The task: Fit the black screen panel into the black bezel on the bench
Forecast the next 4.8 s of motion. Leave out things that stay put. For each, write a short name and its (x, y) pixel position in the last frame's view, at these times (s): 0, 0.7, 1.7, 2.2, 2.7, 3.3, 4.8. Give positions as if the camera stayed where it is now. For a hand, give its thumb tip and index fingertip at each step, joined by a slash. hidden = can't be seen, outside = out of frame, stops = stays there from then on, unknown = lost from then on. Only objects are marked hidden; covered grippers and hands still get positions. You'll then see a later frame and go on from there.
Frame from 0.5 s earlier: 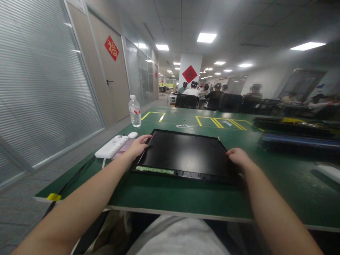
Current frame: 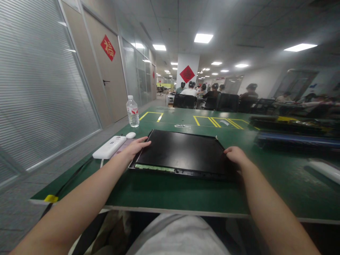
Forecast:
black screen panel: (183, 151) (184, 151) (183, 151) (183, 149) (183, 144) (189, 139) (239, 140)
left hand: (152, 143)/(149, 138) (153, 146)/(152, 138) (152, 145)/(151, 137) (153, 141)/(153, 134) (153, 138)/(152, 127) (146, 134)/(149, 128) (142, 153)/(155, 149)
right hand: (229, 157)/(223, 154) (229, 156)/(223, 154) (226, 155)/(222, 154) (226, 155)/(222, 154) (226, 142)/(222, 149) (234, 135)/(225, 137) (258, 144)/(264, 144)

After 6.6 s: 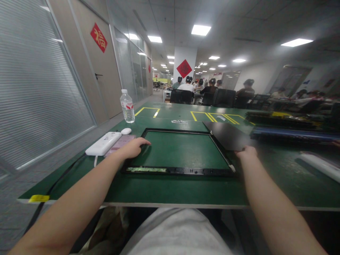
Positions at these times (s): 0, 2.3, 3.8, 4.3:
black screen panel: (231, 136) (185, 132) (178, 138) (178, 139)
left hand: (139, 150)/(151, 146) (138, 129)/(141, 124) (140, 132)/(141, 125) (142, 131)/(140, 126)
right hand: (241, 146)/(245, 142) (226, 133)/(224, 129) (224, 138)/(221, 138) (223, 139)/(221, 140)

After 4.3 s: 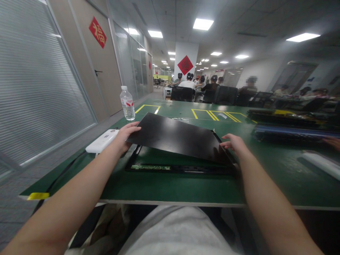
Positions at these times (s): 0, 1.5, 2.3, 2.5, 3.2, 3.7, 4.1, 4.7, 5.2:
black screen panel: (178, 137) (181, 142) stops
left hand: (142, 129)/(140, 123) (147, 137)/(146, 132) (151, 140)/(148, 137) stops

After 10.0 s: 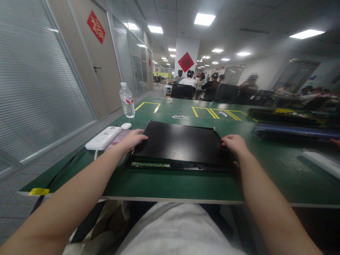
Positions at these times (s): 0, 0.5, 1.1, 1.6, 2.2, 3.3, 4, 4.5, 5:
left hand: (150, 138)/(149, 134) (151, 136)/(149, 133) (149, 140)/(147, 138) (149, 142)/(146, 140) (148, 142)/(146, 140) (147, 141)/(145, 138) (146, 140)/(146, 134) (148, 141)/(144, 132) (154, 146)/(155, 137)

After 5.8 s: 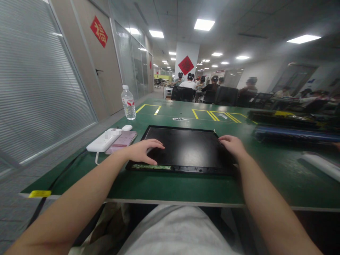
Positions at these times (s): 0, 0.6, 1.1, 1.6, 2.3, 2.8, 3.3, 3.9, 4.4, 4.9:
left hand: (157, 164)/(165, 150) (158, 164)/(167, 152) (157, 163)/(168, 152) (158, 155)/(164, 148) (143, 144)/(146, 145) (140, 146)/(148, 143) (140, 145)/(147, 141) (146, 141)/(150, 130) (145, 136)/(145, 130) (148, 134)/(143, 127)
right hand: (221, 142)/(218, 141) (217, 146)/(213, 144) (217, 145)/(213, 144) (218, 143)/(215, 142) (227, 152)/(220, 147) (226, 151)/(220, 146) (225, 150)/(219, 147) stops

